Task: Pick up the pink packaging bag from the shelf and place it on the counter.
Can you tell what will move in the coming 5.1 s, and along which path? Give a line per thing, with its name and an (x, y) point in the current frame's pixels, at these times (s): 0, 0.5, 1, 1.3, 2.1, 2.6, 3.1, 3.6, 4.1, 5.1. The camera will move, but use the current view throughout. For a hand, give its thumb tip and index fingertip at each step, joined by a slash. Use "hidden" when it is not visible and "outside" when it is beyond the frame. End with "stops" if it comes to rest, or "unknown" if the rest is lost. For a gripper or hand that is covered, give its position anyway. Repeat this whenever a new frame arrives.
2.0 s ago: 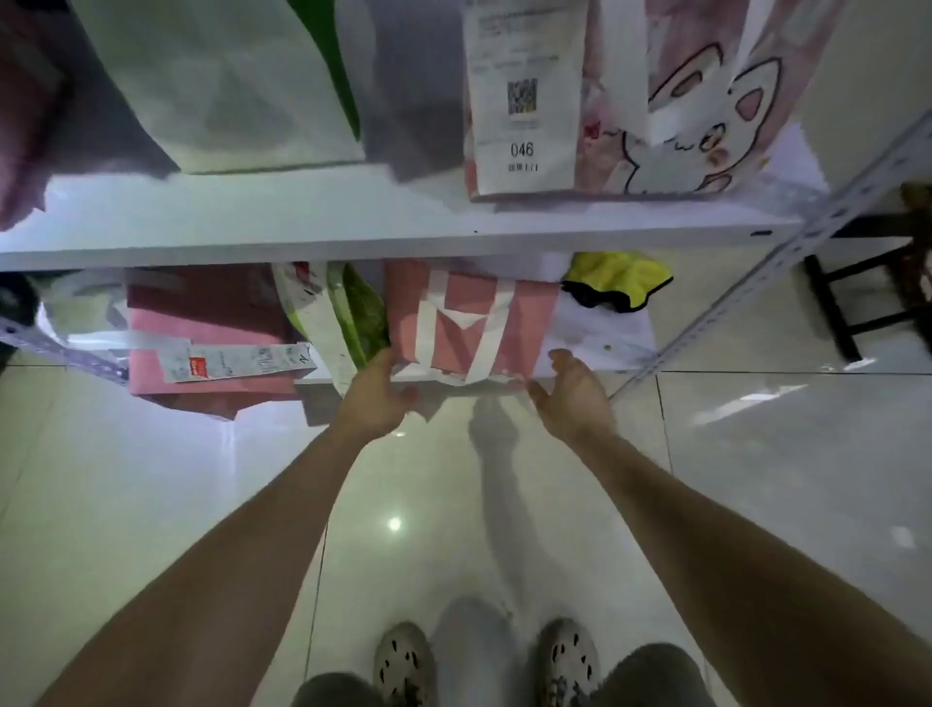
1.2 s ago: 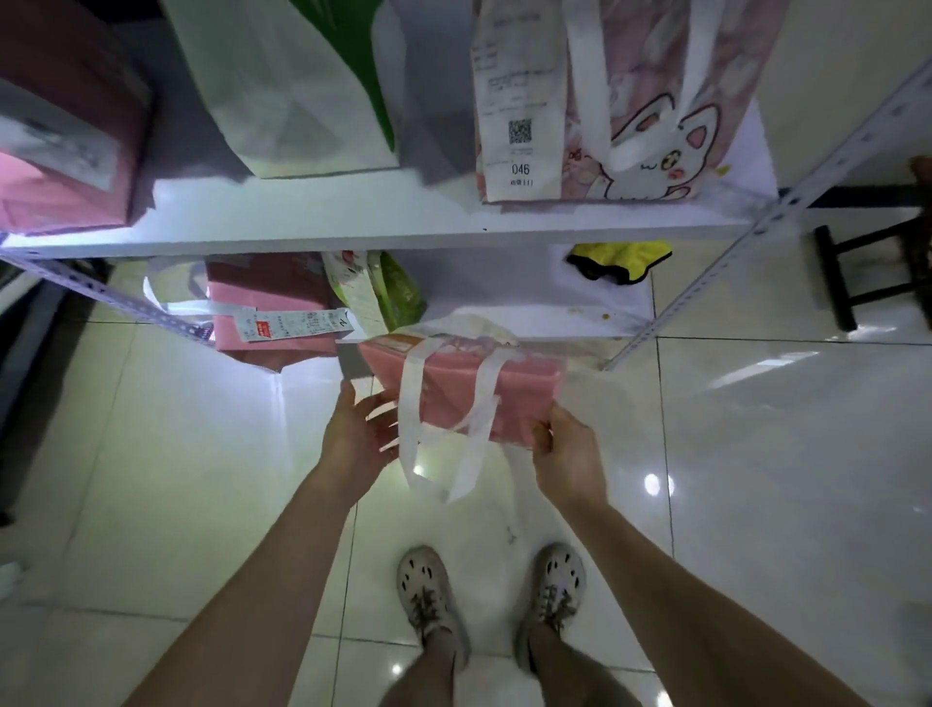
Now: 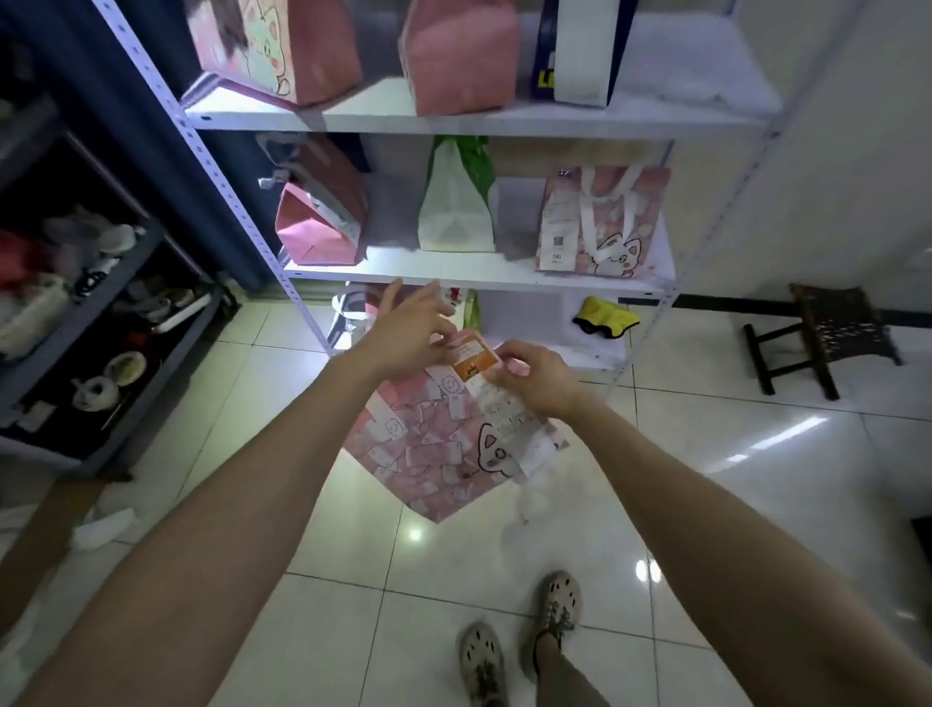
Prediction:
pink cat-print bag with long receipt: (444, 434) (457, 322) (492, 271) (526, 269) (834, 274) outside outside hidden outside outside
left hand: (456, 355)/(445, 354) (381, 346)/(342, 324) (461, 405)/(468, 398) (524, 430)/(519, 436) (636, 336)/(615, 317) outside outside outside outside outside
right hand: (486, 372)/(489, 363) (550, 291)/(556, 309) (599, 262)/(597, 268) (636, 266)/(634, 268) outside outside outside unknown

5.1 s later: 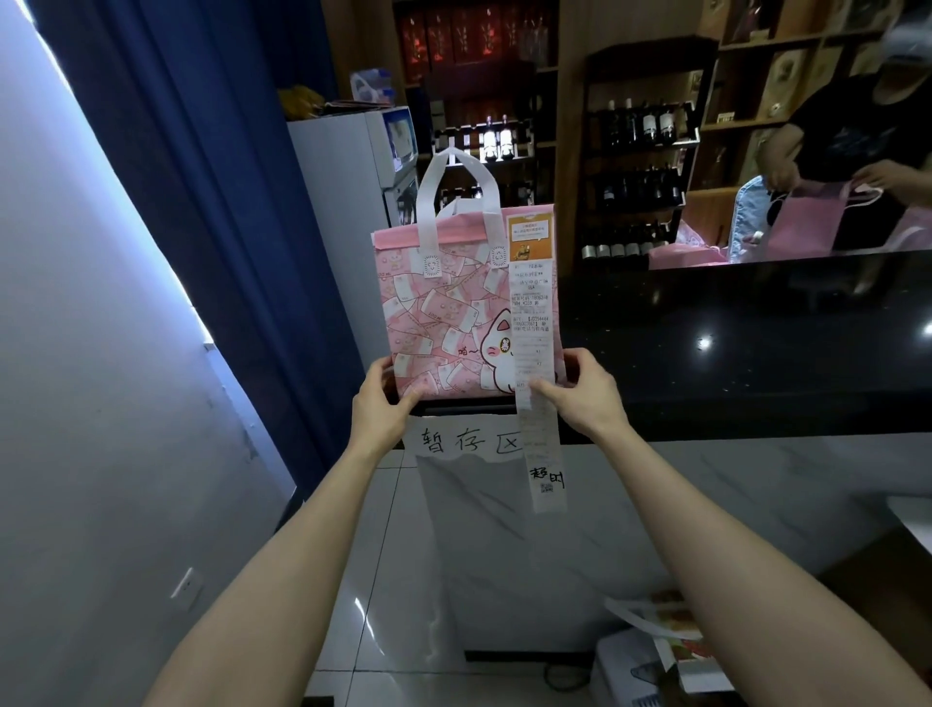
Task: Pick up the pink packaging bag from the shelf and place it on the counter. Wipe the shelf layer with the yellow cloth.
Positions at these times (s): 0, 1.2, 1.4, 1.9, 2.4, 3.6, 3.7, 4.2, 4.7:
left hand: (427, 384)/(400, 357) (409, 412)/(378, 370) (410, 417)/(382, 376) (304, 560)/(286, 518) outside unknown
right hand: (532, 380)/(560, 354) (511, 395)/(545, 352) (526, 399)/(553, 359) (426, 518)/(437, 476) outside outside outside outside outside

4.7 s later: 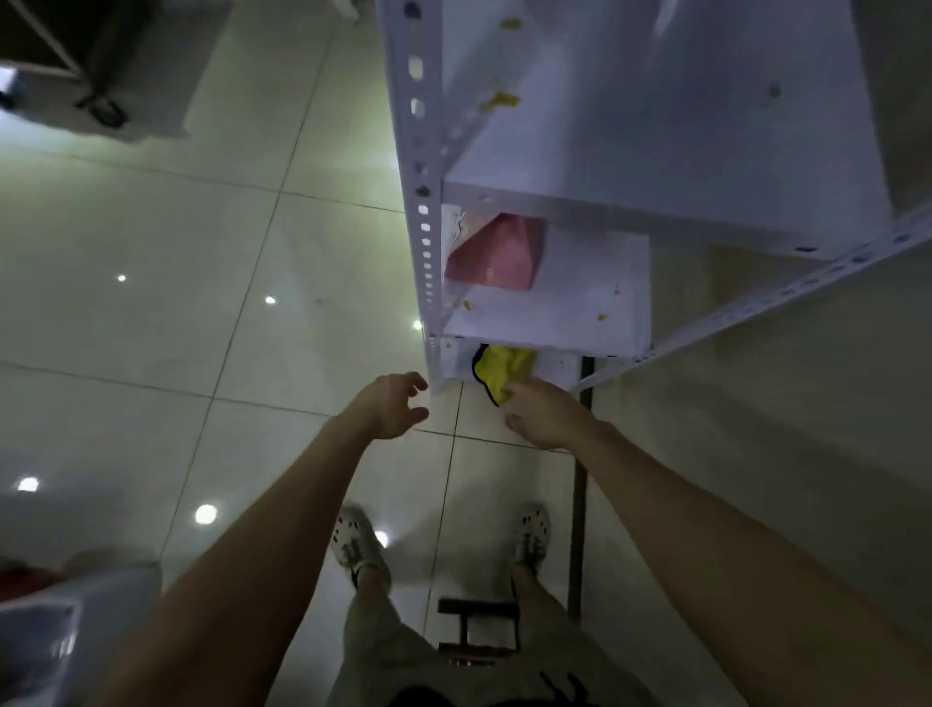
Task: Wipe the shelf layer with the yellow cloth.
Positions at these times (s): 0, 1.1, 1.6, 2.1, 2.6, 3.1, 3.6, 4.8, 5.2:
yellow cloth with black trim: (501, 369) (501, 369) (501, 369) (501, 369) (501, 361) (502, 346) (457, 309) (464, 352) (545, 375)
left hand: (426, 412)/(420, 386) (439, 428)/(439, 408) (449, 461)/(447, 440) (448, 468)/(444, 445) (443, 377)/(412, 346) (436, 353)/(425, 337) (434, 354)/(423, 338) (436, 354)/(426, 340) (472, 401)/(455, 388)
right hand: (507, 422)/(516, 407) (481, 422)/(485, 400) (482, 446)/(484, 418) (480, 438)/(484, 407) (485, 362)/(495, 344) (490, 350)/(493, 335) (446, 317)/(444, 302) (451, 356)/(450, 337) (534, 373)/(537, 355)

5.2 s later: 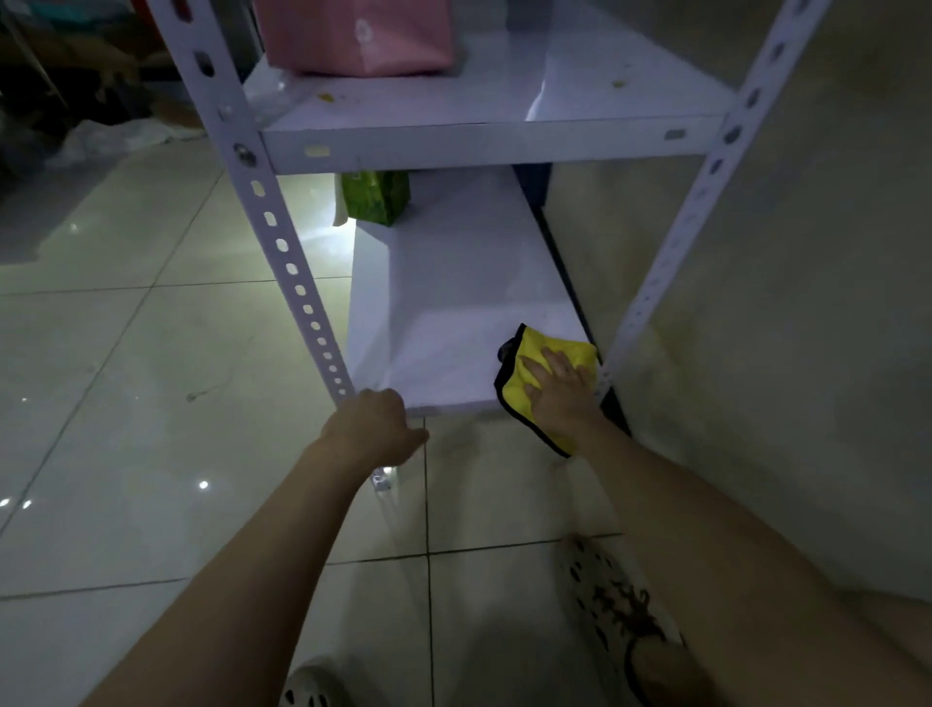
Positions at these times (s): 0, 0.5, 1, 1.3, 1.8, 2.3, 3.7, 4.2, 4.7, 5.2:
yellow cloth with black trim: (548, 379) (550, 326) (539, 310) (516, 374) (500, 348) (435, 309) (399, 364) (444, 422) (498, 68) (431, 150)
left hand: (428, 429)/(393, 418) (459, 428)/(448, 386) (444, 470)/(452, 397) (431, 480)/(443, 400) (419, 470)/(439, 399) (430, 485)/(441, 407) (343, 405)/(314, 350) (322, 381)/(302, 321) (187, 174)/(169, 120) outside
right hand: (529, 381)/(524, 355) (531, 329)/(536, 302) (518, 315)/(523, 290) (496, 380)/(493, 350) (479, 349)/(477, 325) (417, 316)/(413, 295) (378, 387)/(368, 359) (464, 420)/(425, 386) (540, 35)/outside (429, 135)/(378, 76)

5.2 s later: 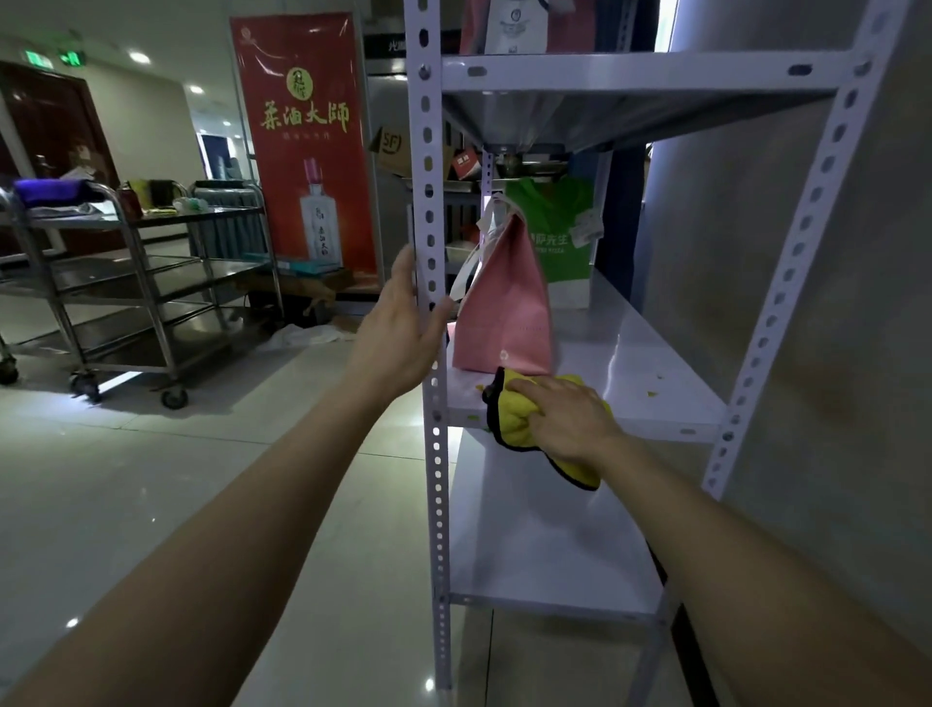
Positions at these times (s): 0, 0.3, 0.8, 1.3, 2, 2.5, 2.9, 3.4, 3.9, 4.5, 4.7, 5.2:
yellow cloth with black trim: (536, 420) (526, 410) (503, 414) (489, 400) (652, 409) (651, 392) (626, 345) (654, 394) (574, 422) (497, 413) (559, 426) (645, 396)
left hand: (449, 295)/(411, 242) (456, 282)/(412, 229) (455, 285)/(409, 232) (454, 290)/(408, 235) (454, 316)/(429, 327) (553, 382)/(537, 389) (547, 385)/(536, 389) (550, 385)/(538, 388) (421, 308)/(390, 286) (431, 314)/(433, 324) (433, 315)/(434, 326) (425, 318)/(430, 329)
right hand: (537, 414)/(512, 380) (527, 395)/(502, 371) (499, 404)/(483, 392) (476, 389)/(464, 392) (651, 382)/(645, 379) (632, 372)/(636, 365) (611, 342)/(620, 328) (636, 382)/(641, 368) (556, 410)/(549, 403) (475, 408)/(475, 412) (543, 411)/(531, 393) (634, 373)/(634, 352)

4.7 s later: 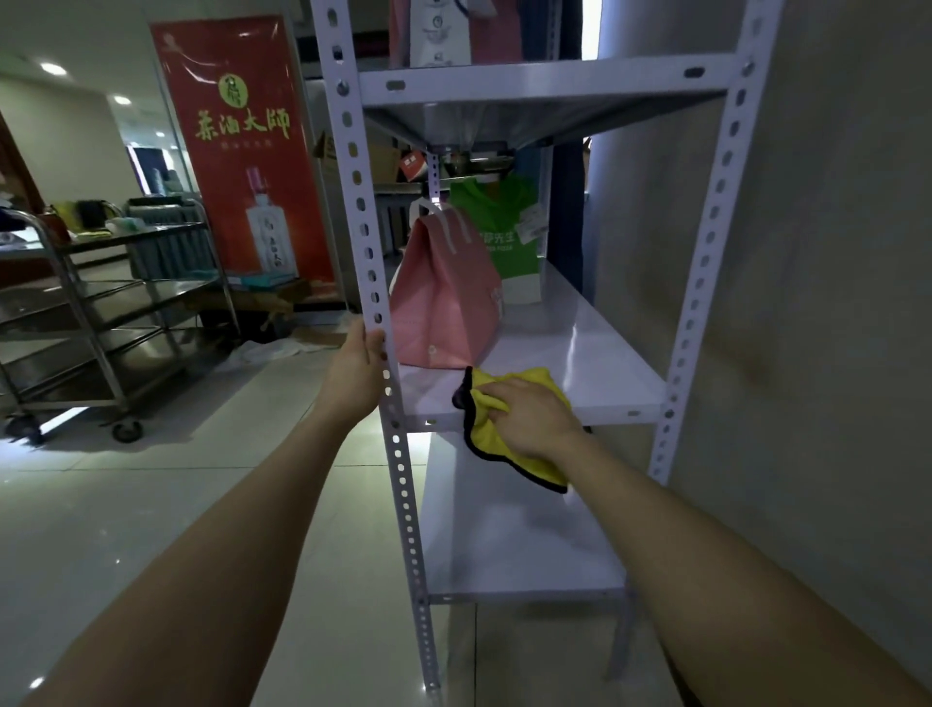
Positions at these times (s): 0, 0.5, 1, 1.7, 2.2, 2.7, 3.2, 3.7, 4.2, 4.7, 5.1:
yellow cloth with black trim: (514, 420) (594, 382) (577, 342) (572, 410) (512, 520) (446, 599) (374, 636) (366, 658) (310, 538) (331, 316) outside
left hand: (380, 325)/(384, 335) (373, 328)/(380, 338) (354, 341)/(370, 352) (371, 339)/(381, 353) (400, 525)/(390, 518) (360, 608)/(357, 587) (329, 623)/(331, 592) (301, 623)/(306, 605) (167, 573)/(185, 559) (159, 280)/(191, 278) outside
right hand: (497, 407)/(485, 391) (582, 361)/(582, 341) (547, 332)/(565, 315) (554, 399)/(554, 378) (508, 505)/(493, 469) (440, 581)/(424, 551) (382, 644)/(361, 612) (376, 667)/(360, 640) (318, 553)/(300, 519) (335, 313)/(349, 280) outside

